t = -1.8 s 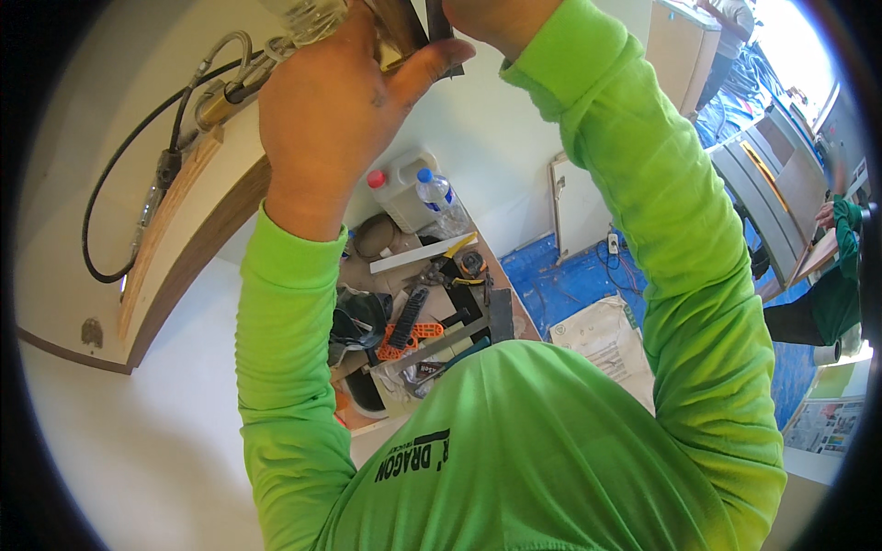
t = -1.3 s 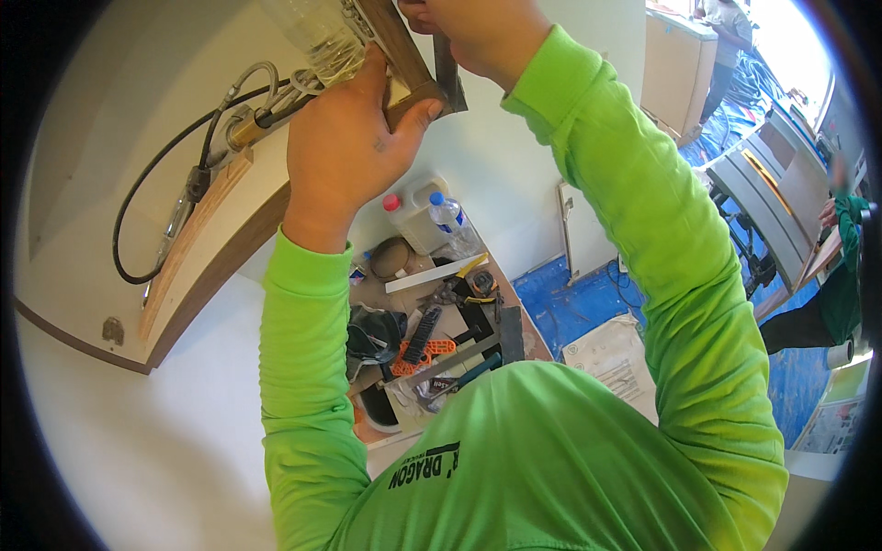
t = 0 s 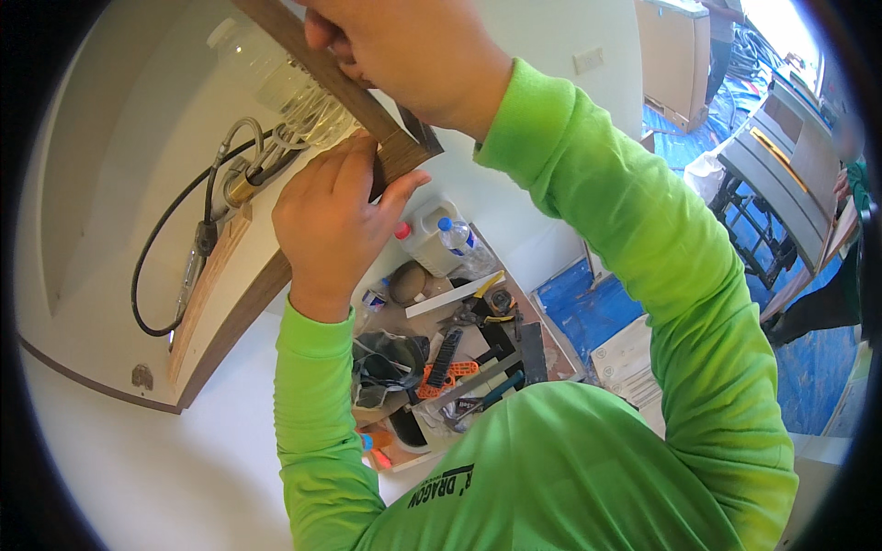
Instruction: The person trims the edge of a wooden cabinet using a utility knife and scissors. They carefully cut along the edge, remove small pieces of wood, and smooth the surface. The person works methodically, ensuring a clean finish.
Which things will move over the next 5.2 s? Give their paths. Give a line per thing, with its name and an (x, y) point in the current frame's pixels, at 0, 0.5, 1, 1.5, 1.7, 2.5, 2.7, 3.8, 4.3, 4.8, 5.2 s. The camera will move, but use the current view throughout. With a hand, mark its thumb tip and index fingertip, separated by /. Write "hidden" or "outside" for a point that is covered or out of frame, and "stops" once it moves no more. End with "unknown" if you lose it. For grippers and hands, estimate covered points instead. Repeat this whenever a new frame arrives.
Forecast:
wide chisel with taped handle: (408, 116) (399, 108) (387, 107) (395, 87) (379, 22) (376, 39) (371, 46) (397, 34) (384, 56) (398, 45) (507, 112)
left hand: (418, 171)/(373, 136) (396, 147)/(377, 148) (400, 143)/(373, 160) (399, 140)/(376, 161) (398, 141)/(378, 156) (401, 140)/(378, 167) (401, 140)/(379, 160) (396, 143)/(375, 154) (399, 144)/(378, 147) (402, 140)/(378, 156) (394, 145)/(374, 161)
right hand: outside/(313, 34) outside/(309, 35) outside/(321, 40) outside/(339, 26) outside/(352, 7) outside/(351, 28) outside/(341, 28) outside/(372, 24) outside/(350, 32) outside/(359, 30) (469, 121)/(460, 132)

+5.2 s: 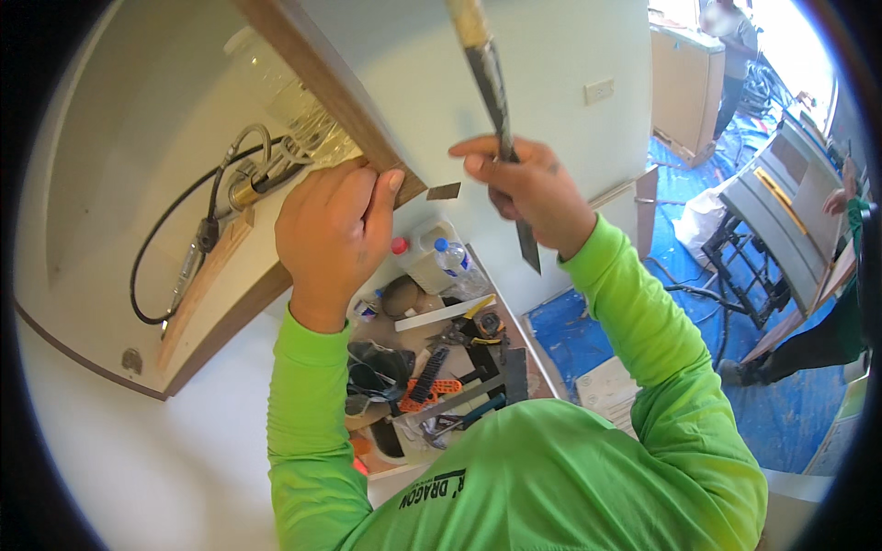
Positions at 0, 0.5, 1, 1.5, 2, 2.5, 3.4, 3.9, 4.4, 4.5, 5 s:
wide chisel with taped handle: (506, 149) (482, 185) (581, 296) (612, 364) (628, 355) (503, 175) (475, 175) (463, 164) (465, 159) (464, 156) (460, 153)
left hand: (392, 174)/(372, 188) (376, 185)/(357, 193) (378, 185)/(362, 192) (353, 182)/(353, 180) (380, 223)/(353, 193) (365, 228)/(330, 208) (389, 211)/(362, 184) (386, 212)/(362, 187) (374, 196)/(358, 191) stops
right hand: (467, 155)/(459, 165) (440, 204)/(447, 210) (572, 318)/(576, 320) (615, 377)/(618, 376) (626, 374)/(629, 377) (459, 186)/(458, 192) (424, 176)/(431, 189) (406, 173)/(429, 190) (406, 177)/(438, 187) (407, 179)/(436, 179) (405, 182)/(433, 164)

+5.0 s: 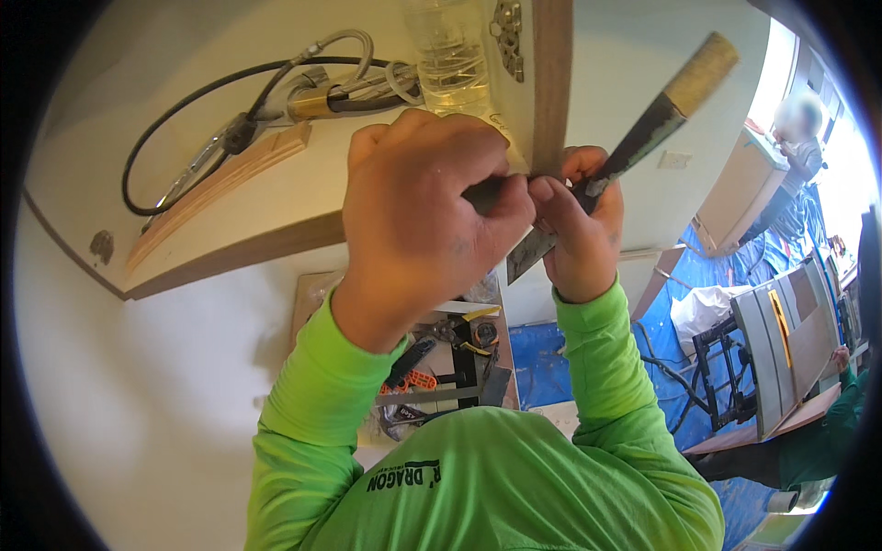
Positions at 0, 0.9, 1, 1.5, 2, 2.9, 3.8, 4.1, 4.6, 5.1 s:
wide chisel with taped handle: (597, 183) (618, 368) (605, 381) (580, 403) (577, 409) (561, 409) (519, 382) (550, 315) (551, 347) (578, 327)
left hand: (497, 183)/(489, 173) (507, 175)/(495, 168) (506, 174)/(497, 167) (500, 172)/(491, 163) (463, 213)/(453, 173) (466, 157)/(463, 143) (523, 340)/(526, 293) (517, 402)/(509, 372) (515, 397)/(508, 384) (476, 326)/(478, 313)
right hand: (530, 182)/(557, 175) (599, 377)/(602, 388) (591, 392)/(592, 402) (572, 411)/(580, 422) (569, 418)/(579, 428) (558, 421)/(564, 427) (550, 370)/(538, 360) (544, 351)/(537, 347) (610, 329)/(590, 281) (620, 292)/(567, 249)

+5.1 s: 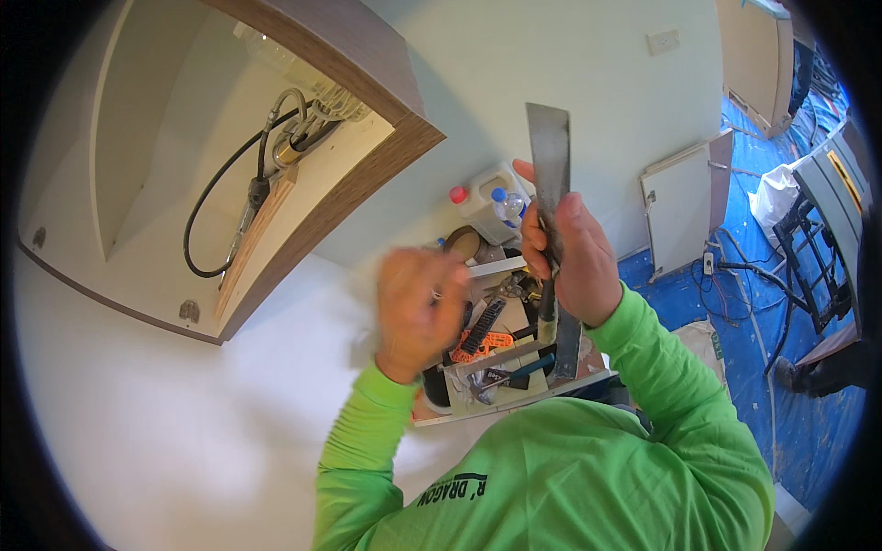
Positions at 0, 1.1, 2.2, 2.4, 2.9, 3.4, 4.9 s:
wide chisel with taped handle: (553, 241) (498, 152) (520, 188) (524, 201) (527, 194) (518, 185) (516, 181)
left hand: (458, 270)/(453, 258) (388, 161)/(359, 130) (402, 154)/(372, 132) (400, 149)/(374, 127) (400, 142)/(383, 141) stops
right hand: (572, 189)/(520, 170) (476, 183)/(448, 137) (502, 206)/(478, 154) (511, 214)/(487, 162) (503, 200)/(479, 151) (507, 192)/(479, 146) (502, 195)/(473, 146)

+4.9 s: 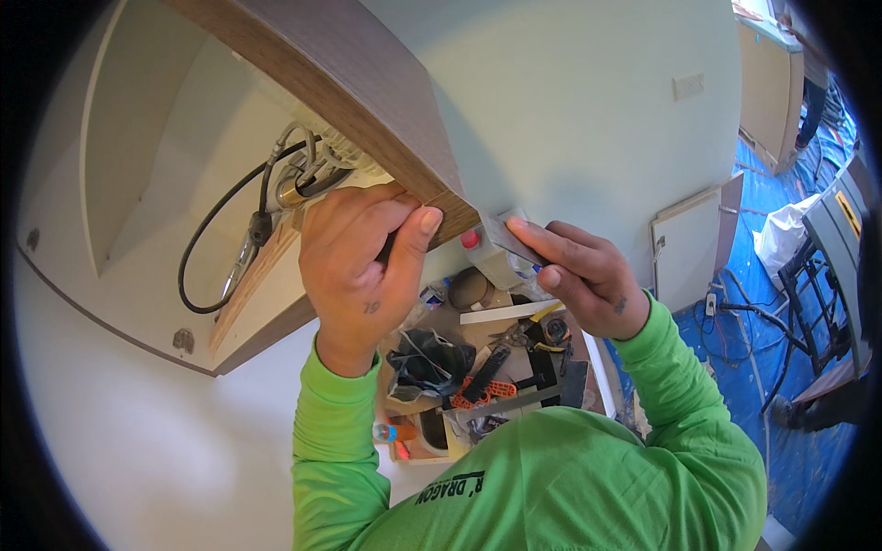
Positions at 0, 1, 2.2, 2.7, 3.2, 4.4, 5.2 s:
wide chisel with taped handle: (554, 264) (545, 266) (543, 256) (552, 262) (558, 266) (534, 291) (529, 274)
right hand: (536, 277)/(512, 221) (525, 273)/(505, 213) (525, 268)/(499, 211) (540, 274)/(513, 216) (539, 275)/(513, 218) (522, 295)/(504, 239) (525, 287)/(510, 234)

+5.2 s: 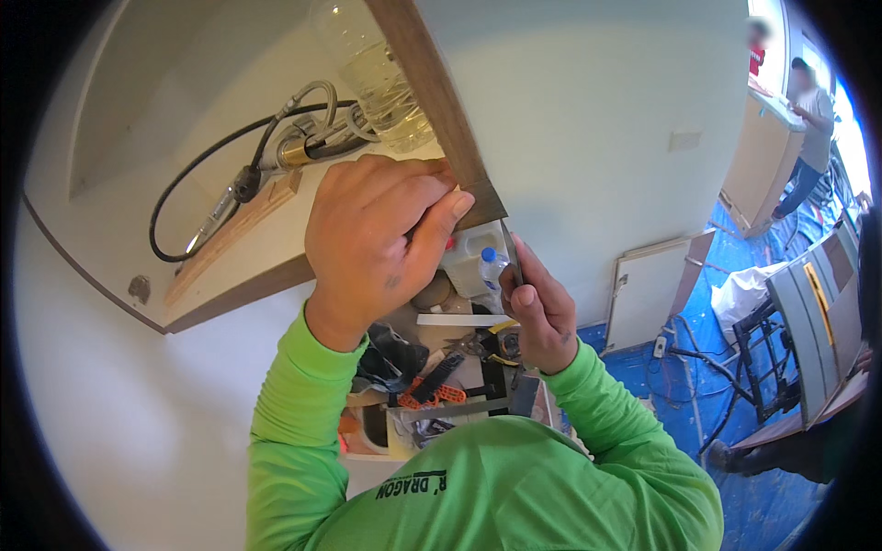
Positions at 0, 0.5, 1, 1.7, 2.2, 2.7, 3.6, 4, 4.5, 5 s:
wide chisel with taped handle: (520, 280) (526, 284) (527, 285) (558, 309) (620, 387) (522, 372) (427, 374) (429, 370) (449, 358) (450, 349)
dark fabric tool bag with pale trim: (391, 361) (391, 361) (391, 361) (391, 361) (391, 361) (391, 361) (391, 361) (391, 361) (391, 361) (357, 358)
left hand: (461, 199)/(441, 200) (467, 198)/(444, 191) (464, 196)/(445, 191) (457, 199)/(440, 192) (419, 202)/(400, 185) (520, 431)/(516, 414) (434, 405)/(425, 400) (437, 401)/(421, 390) (446, 395)/(433, 384) (327, 377)/(324, 373)
right hand: (515, 291)/(506, 240) (525, 287)/(517, 238) (523, 291)/(521, 237) (570, 296)/(562, 256) (616, 361)/(612, 348) (525, 337)/(515, 338) (507, 360)/(506, 346) (508, 364)/(507, 350) (448, 379)/(458, 378) (457, 362)/(463, 352)

